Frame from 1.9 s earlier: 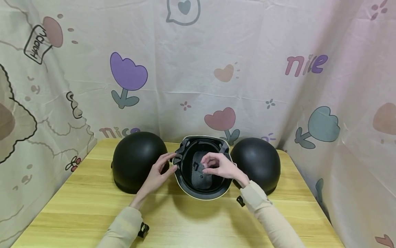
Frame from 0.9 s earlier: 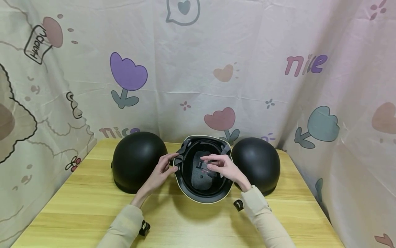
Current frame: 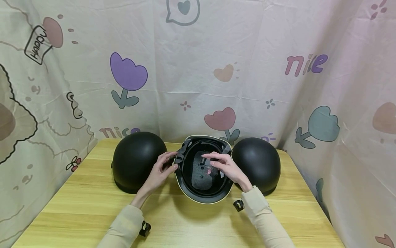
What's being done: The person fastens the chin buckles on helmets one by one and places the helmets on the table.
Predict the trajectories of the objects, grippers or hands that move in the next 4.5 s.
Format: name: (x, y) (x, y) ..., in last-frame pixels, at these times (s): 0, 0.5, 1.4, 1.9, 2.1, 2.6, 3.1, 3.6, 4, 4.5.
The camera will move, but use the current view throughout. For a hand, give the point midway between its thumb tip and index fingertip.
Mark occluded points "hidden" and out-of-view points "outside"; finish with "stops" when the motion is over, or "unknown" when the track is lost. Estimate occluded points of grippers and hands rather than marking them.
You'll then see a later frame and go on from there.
left hand: (172, 160) (168, 158) (159, 152) (159, 147) (164, 147) (180, 152) (193, 161) (196, 167) (194, 162) (190, 166)
right hand: (202, 161) (204, 161) (206, 164) (206, 158) (209, 155) (213, 155) (216, 156) (213, 158) (211, 161) (209, 164)

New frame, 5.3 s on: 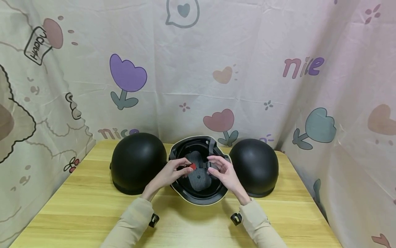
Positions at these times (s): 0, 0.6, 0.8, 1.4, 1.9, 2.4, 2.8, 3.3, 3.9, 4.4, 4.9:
right hand: (204, 166) (200, 168) (199, 168) (200, 169) (198, 173) (200, 172) (200, 172) (198, 173) (197, 173) (196, 172) (195, 170)

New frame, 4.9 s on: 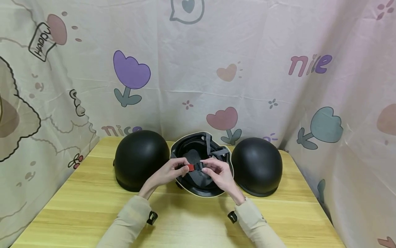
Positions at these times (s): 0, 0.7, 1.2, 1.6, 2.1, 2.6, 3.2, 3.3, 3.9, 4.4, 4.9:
left hand: (185, 173) (184, 173) (190, 169) (188, 173) (179, 164) (172, 157) (169, 156) (169, 155) (166, 152) stops
right hand: (198, 168) (193, 168) (198, 163) (211, 159) (214, 162) (214, 168) (214, 168) (214, 168) (214, 169) (213, 173) (213, 173)

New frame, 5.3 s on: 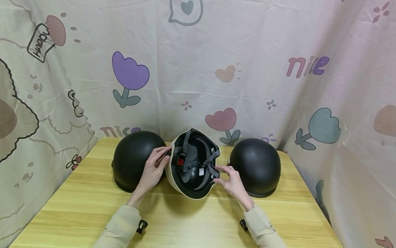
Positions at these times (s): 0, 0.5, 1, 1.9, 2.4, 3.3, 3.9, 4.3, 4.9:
left hand: (165, 153) (168, 154) (171, 155) (172, 154) (174, 153) (176, 153) (177, 153) (177, 152) (174, 148)
right hand: (211, 176) (208, 175) (205, 176) (205, 168) (200, 159) (184, 154) (180, 154) (179, 155) (186, 150)

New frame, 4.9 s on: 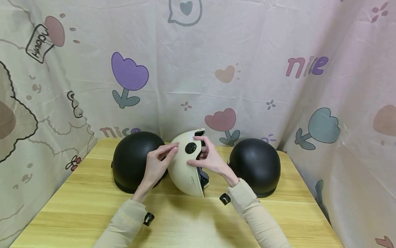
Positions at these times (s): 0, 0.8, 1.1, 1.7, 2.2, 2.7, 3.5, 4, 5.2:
cream helmet with chin strap: (188, 163) (186, 162) (185, 161) (186, 161) (192, 160) (195, 160) (198, 162) (199, 162) (200, 165)
left hand: (173, 148) (168, 149) (167, 148) (168, 149) (171, 150) (170, 151) (167, 156) (169, 163) (171, 163)
right hand: (186, 151) (192, 145) (193, 144) (197, 143) (207, 143) (210, 145) (215, 147) (218, 146) (217, 151)

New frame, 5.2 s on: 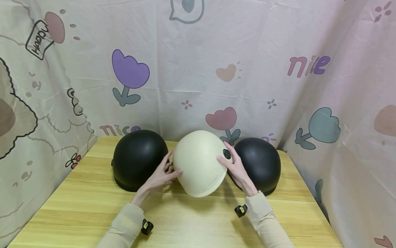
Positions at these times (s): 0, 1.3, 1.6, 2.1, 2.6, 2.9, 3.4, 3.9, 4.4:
right hand: (218, 150) (217, 160) (215, 162) (215, 164) stops

